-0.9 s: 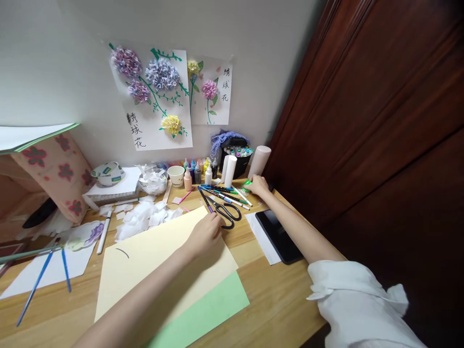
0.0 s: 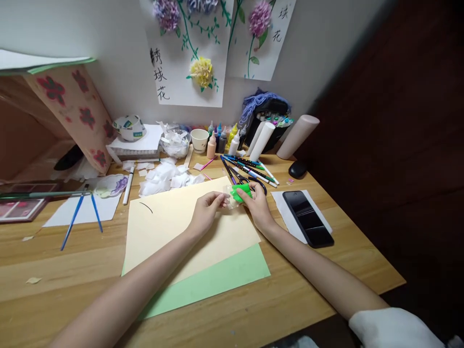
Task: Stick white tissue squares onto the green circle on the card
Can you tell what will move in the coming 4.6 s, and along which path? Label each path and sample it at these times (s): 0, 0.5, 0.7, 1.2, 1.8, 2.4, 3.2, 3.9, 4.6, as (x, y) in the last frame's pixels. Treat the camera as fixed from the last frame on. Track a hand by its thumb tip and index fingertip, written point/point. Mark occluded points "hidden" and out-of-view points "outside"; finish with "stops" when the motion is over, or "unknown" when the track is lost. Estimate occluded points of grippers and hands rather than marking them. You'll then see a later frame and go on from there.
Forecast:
clear plastic packet of green clay: (239, 193) (239, 195) (239, 195) (239, 194) (229, 197) stops
left hand: (226, 195)/(229, 199) (227, 195)/(230, 199) (225, 193)/(228, 198) (226, 193)/(228, 197) (233, 201)/(230, 205) (233, 202)/(228, 208) (229, 198)/(226, 208) (231, 200)/(226, 207) (232, 203)/(225, 211)
right hand: (239, 190)/(247, 188) (239, 191)/(248, 189) (238, 192)/(248, 189) (238, 192)/(249, 189) (236, 198)/(241, 187) (233, 207)/(231, 206) (234, 207)/(229, 210) (232, 207)/(230, 211) (235, 202)/(232, 209)

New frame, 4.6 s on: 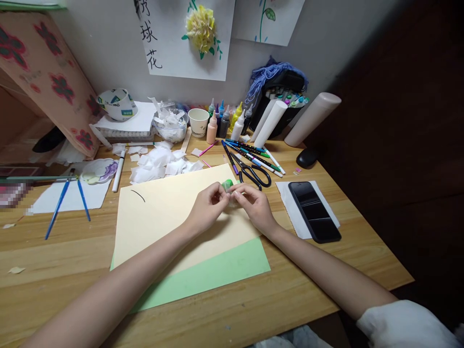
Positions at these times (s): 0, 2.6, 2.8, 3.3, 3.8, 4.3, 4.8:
clear plastic packet of green clay: (228, 187) (226, 190) (230, 184) (228, 184) (225, 185) (228, 194) (227, 197)
right hand: (235, 193)/(232, 200) (236, 192)/(238, 193) (236, 194)/(237, 194) (238, 190)/(241, 195) (237, 192)/(233, 189) (235, 189)/(238, 189) (228, 205)/(222, 193)

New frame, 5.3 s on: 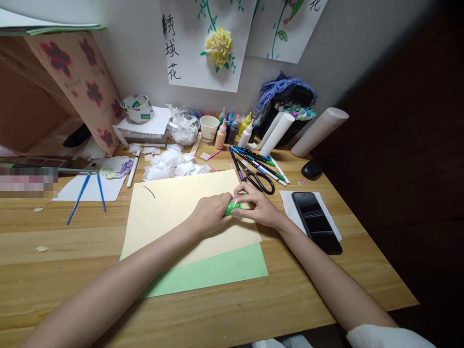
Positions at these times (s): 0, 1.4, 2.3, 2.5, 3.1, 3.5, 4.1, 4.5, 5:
clear plastic packet of green clay: (231, 208) (226, 179) (220, 157) stops
small lump of green clay: hidden (266, 173) (232, 187) (229, 186) (219, 185) (216, 184) (221, 185) (221, 182) (223, 185)
left hand: (236, 212)/(230, 206) (226, 185)/(223, 175) (231, 181)/(233, 183) (231, 180)/(232, 189) (242, 186)/(236, 186) (234, 190)/(232, 189) (240, 182)/(236, 189) (246, 180)/(242, 184) (245, 181)/(240, 184)
right hand: (233, 212)/(231, 209) (267, 180)/(265, 169) (251, 193)/(241, 180) (250, 195)/(239, 182) (252, 195)/(235, 187) (250, 196)/(232, 190) (253, 193)/(235, 183) (257, 191)/(240, 179) (252, 197)/(238, 183)

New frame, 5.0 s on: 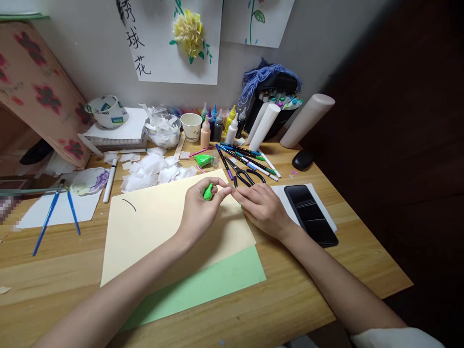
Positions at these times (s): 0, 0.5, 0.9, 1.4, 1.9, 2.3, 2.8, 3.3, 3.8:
small lump of green clay: (208, 192) (206, 188) (213, 191) (223, 197) (220, 197) (218, 197) (223, 199) (231, 202) (232, 195)
left hand: (232, 186)/(227, 188) (232, 183)/(229, 183) (233, 189)/(238, 189) (235, 201)/(233, 203) (233, 192)/(224, 202) (237, 191)/(230, 204) (227, 189)/(234, 195) (241, 201)/(239, 199) (233, 196)/(238, 190)
right hand: (242, 200)/(225, 188) (240, 201)/(231, 181) (244, 205)/(232, 189) (245, 212)/(234, 200) (265, 208)/(252, 195) (254, 202)/(239, 190) (250, 199)/(241, 189) (238, 200)/(235, 190) (237, 195)/(237, 196)

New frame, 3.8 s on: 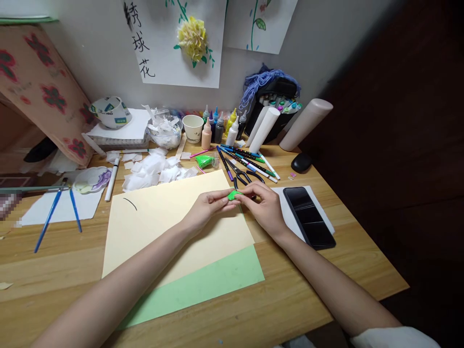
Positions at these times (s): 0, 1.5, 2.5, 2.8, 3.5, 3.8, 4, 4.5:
small lump of green clay: (232, 195) (203, 207) (142, 200) (137, 219) (136, 218) (139, 215) (137, 205) (137, 222)
left hand: (232, 196)/(237, 191) (211, 215)/(215, 207) (126, 205)/(141, 208) (136, 217)/(151, 218) (128, 213)/(149, 215) (133, 211)/(147, 214) (123, 204)/(139, 204) (132, 218)/(153, 219)
right hand: (237, 195)/(237, 196) (201, 206)/(211, 210) (152, 194)/(152, 182) (137, 220)/(127, 217) (139, 219)/(124, 212) (142, 213)/(138, 214) (144, 206)/(144, 199) (137, 222)/(130, 223)

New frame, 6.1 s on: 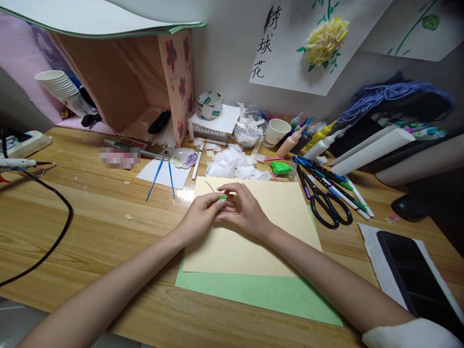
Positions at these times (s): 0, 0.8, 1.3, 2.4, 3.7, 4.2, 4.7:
small lump of green clay: (224, 197) (211, 198) (242, 185) (252, 197) (251, 195) hidden hidden
left hand: (233, 201)/(234, 200) (221, 187)/(225, 191) (205, 177)/(225, 189) (200, 178)/(213, 184) (207, 182)/(218, 191) (212, 186)/(223, 199) (213, 187)/(222, 204)
right hand: (217, 215)/(220, 192) (223, 204)/(221, 185) (236, 188)/(237, 191) (248, 180)/(249, 204) (248, 179)/(247, 200) (236, 190)/(233, 187) (242, 185)/(255, 206)

